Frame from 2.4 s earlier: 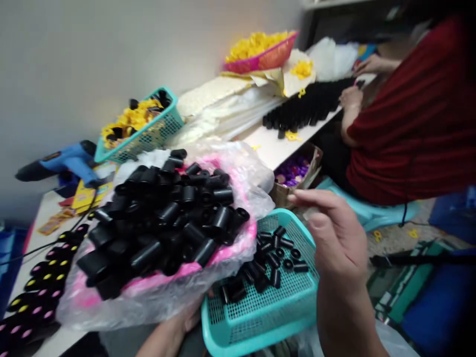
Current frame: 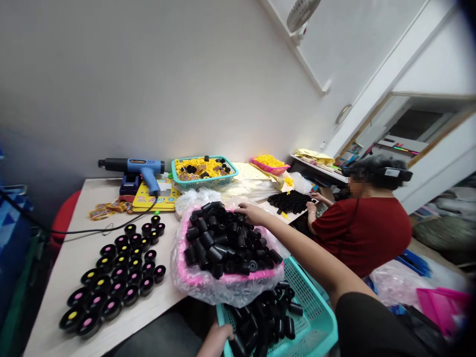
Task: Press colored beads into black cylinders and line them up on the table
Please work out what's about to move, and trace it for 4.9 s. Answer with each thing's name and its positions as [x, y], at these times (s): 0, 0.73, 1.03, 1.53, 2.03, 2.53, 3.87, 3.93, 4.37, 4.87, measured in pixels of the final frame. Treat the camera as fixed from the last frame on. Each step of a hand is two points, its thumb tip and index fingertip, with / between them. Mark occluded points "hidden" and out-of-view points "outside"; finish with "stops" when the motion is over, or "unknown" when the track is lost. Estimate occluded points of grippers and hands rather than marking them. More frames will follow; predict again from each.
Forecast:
teal plastic basket: [277, 315] [275, 337] [274, 338] [269, 328] [267, 329] [265, 331] [259, 338] [259, 337] [267, 331] [260, 334]
handful of black cylinders: hidden hidden hidden [249, 245] [265, 255] [280, 307] hidden hidden hidden hidden
handful of black cylinders: hidden hidden hidden hidden hidden hidden [206, 217] [211, 217] [239, 236] [281, 295]
left hand: [233, 320]/[231, 324] [235, 337]/[233, 330] [235, 340]/[233, 330] [232, 340]/[229, 330] [233, 340]/[229, 330] [234, 338]/[231, 330] [230, 339]/[228, 321] [229, 339]/[228, 323] [233, 332]/[230, 329] [225, 343]/[220, 336]
right hand: [247, 220]/[234, 212] [277, 263]/[269, 259] [273, 256]/[272, 263] [246, 255]/[247, 256] [259, 261]/[255, 247] [271, 303]/[268, 302] [198, 220]/[201, 213] [203, 221]/[204, 213] [228, 233]/[227, 231] [283, 295]/[271, 286]

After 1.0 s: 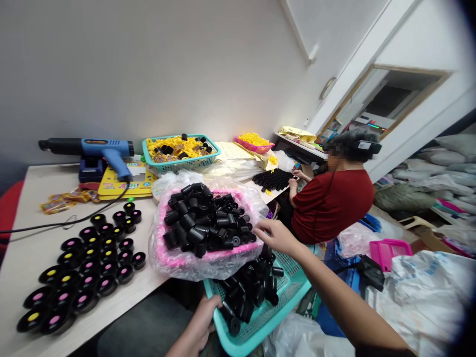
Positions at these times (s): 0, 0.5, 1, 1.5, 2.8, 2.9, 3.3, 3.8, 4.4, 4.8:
teal plastic basket: [257, 297] [252, 291] [251, 291] [248, 293] [244, 300] [243, 299] [250, 293] [243, 297] stops
handful of black cylinders: hidden [232, 223] [247, 231] [261, 274] hidden hidden hidden hidden hidden hidden
handful of black cylinders: hidden hidden hidden hidden [185, 200] [191, 200] [221, 215] [261, 264] hidden hidden
handful of black cylinders: hidden hidden hidden hidden hidden hidden hidden hidden [226, 240] [256, 280]
left hand: [221, 305]/[220, 297] [219, 306]/[216, 298] [220, 306]/[216, 298] [220, 304]/[218, 298] [217, 305]/[215, 291] [216, 305]/[215, 292] [219, 299]/[217, 297] [212, 310]/[207, 304] stops
right hand: [255, 231]/[254, 236] [229, 232]/[230, 233] [240, 237]/[237, 224] [253, 271]/[250, 271] [176, 203]/[180, 196] [183, 204]/[184, 196] [209, 214]/[209, 212] [263, 264]/[252, 257] [217, 250]/[212, 234] [247, 284]/[241, 274]

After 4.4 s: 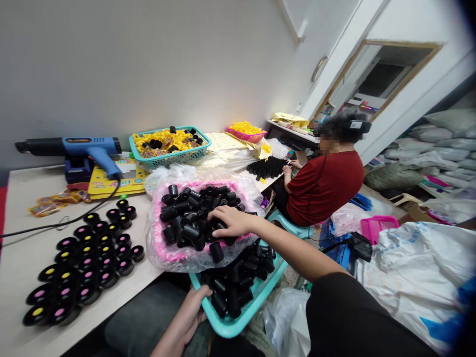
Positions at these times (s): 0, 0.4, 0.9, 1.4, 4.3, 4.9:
handful of black cylinders: [221, 228] [250, 260] hidden hidden hidden hidden
handful of black cylinders: hidden hidden hidden hidden [219, 216] [230, 211]
right hand: [212, 238]/[207, 223] [242, 264]/[236, 256] [223, 231]/[224, 225] [228, 213]/[230, 202] [213, 236]/[213, 219] [221, 218]/[219, 212]

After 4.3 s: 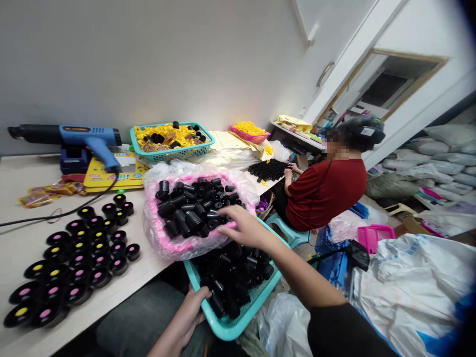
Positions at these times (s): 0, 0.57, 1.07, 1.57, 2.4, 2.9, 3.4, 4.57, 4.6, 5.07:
handful of black cylinders: [222, 218] [232, 213] hidden hidden hidden hidden hidden hidden hidden hidden
handful of black cylinders: hidden hidden [177, 219] [178, 204] hidden hidden hidden hidden hidden hidden
right hand: [214, 239]/[214, 220] [222, 220]/[221, 213] [177, 237]/[164, 208] [176, 213]/[166, 200] [234, 214]/[227, 206] [202, 219]/[201, 203] [240, 237]/[235, 217] [241, 248]/[233, 229] [239, 248]/[232, 231] [179, 232]/[166, 211]

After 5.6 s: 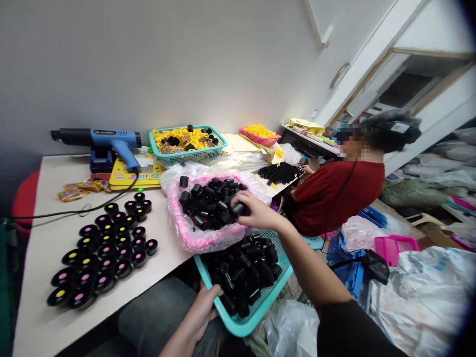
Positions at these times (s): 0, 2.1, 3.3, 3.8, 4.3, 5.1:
teal plastic basket: [244, 278] [247, 274] [266, 267] [258, 255] [263, 254] [263, 254]
pink basket lined with clear plastic: [214, 208] [214, 208] [214, 208] [214, 208] [214, 208] [217, 220]
left hand: [223, 291]/[218, 281] [222, 292]/[217, 284] [230, 255]/[227, 254] unknown
right hand: [237, 220]/[229, 210] [222, 221]/[214, 205] [289, 270]/[288, 271] [272, 283]/[272, 285] [280, 269]/[273, 269] [217, 223]/[211, 219]

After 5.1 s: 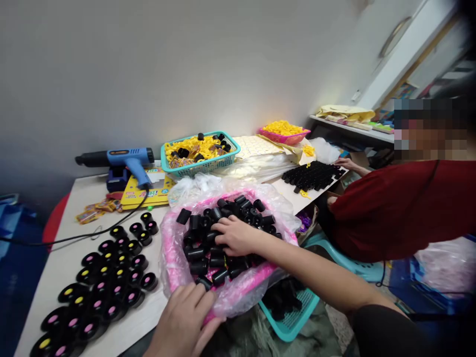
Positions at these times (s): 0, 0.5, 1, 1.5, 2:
left hand: [215, 315]/[215, 305] [211, 320]/[216, 318] [207, 328]/[217, 317] [217, 307]/[195, 307] [203, 274]/[206, 273]
right hand: [225, 254]/[218, 246] [220, 269]/[214, 264] [220, 271]/[223, 258] [225, 278]/[223, 274] [215, 268]/[218, 272]

